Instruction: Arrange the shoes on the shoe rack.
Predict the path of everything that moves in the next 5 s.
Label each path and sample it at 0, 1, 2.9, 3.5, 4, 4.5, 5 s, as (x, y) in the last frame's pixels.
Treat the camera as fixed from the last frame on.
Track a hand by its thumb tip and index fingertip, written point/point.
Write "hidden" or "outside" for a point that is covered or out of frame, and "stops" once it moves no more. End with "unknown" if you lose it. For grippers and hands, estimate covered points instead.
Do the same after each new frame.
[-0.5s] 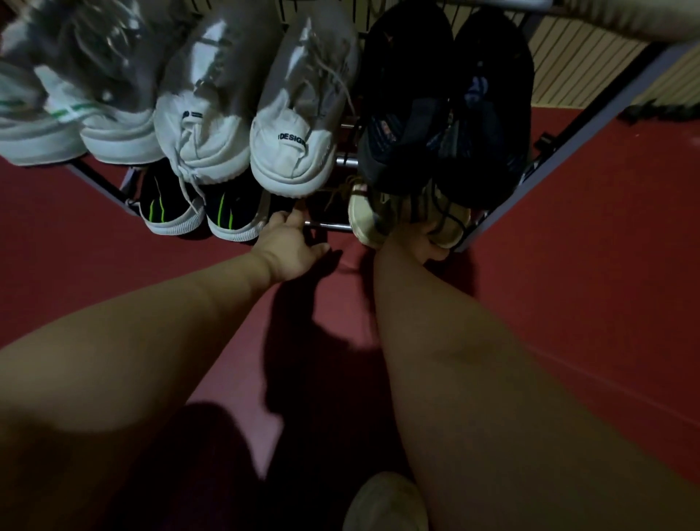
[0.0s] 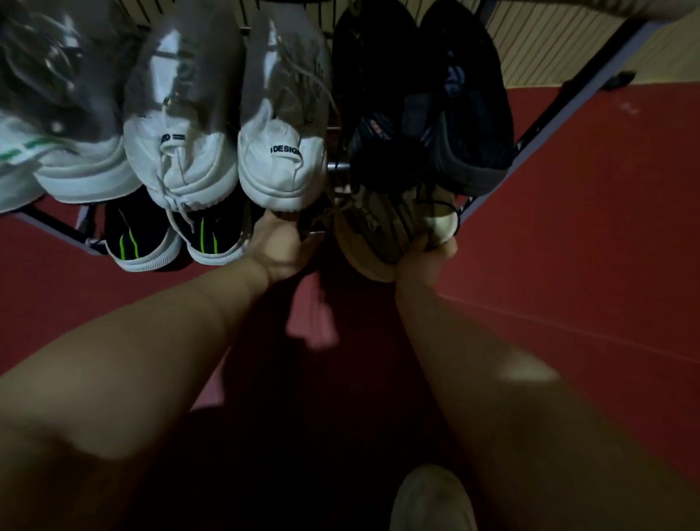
beige lace-up sneaker: (429, 217) (349, 296) (312, 313) (293, 265) (308, 225) (320, 226) (319, 228)
beige lace-up sneaker: (372, 232) (393, 368) (368, 327) (361, 279) (387, 231) (393, 232) (386, 237)
left hand: (327, 234)/(309, 214) (331, 318)/(343, 236) (299, 372)/(310, 280) (294, 305)/(271, 222) (320, 252)/(307, 212) (325, 240)/(296, 204) (318, 265)/(302, 221)
right hand: (428, 236)/(444, 231) (428, 275)/(415, 260) (314, 382)/(383, 301) (334, 341)/(378, 264) (366, 269)/(410, 181) (372, 257)/(417, 192) (358, 267)/(414, 205)

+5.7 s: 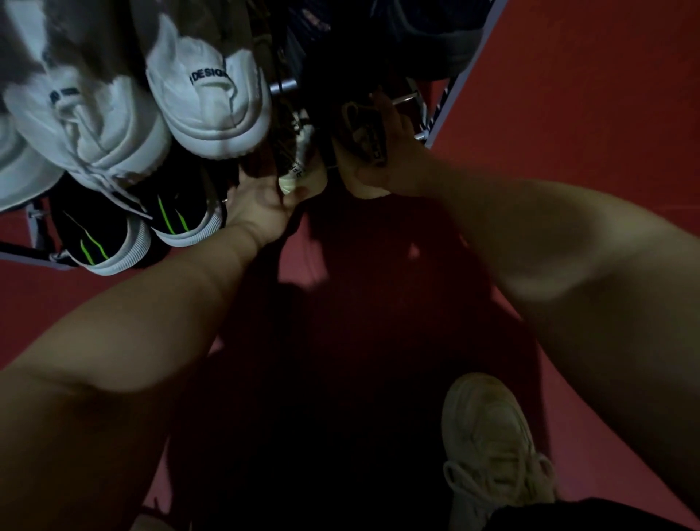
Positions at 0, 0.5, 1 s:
beige lace-up sneaker: (362, 142) (351, 133) (351, 129)
left hand: (302, 184)/(286, 175) (302, 186)/(282, 158) (301, 183)/(283, 161)
right hand: (346, 166)/(377, 91) (332, 161)/(365, 91) (342, 170)/(382, 121)

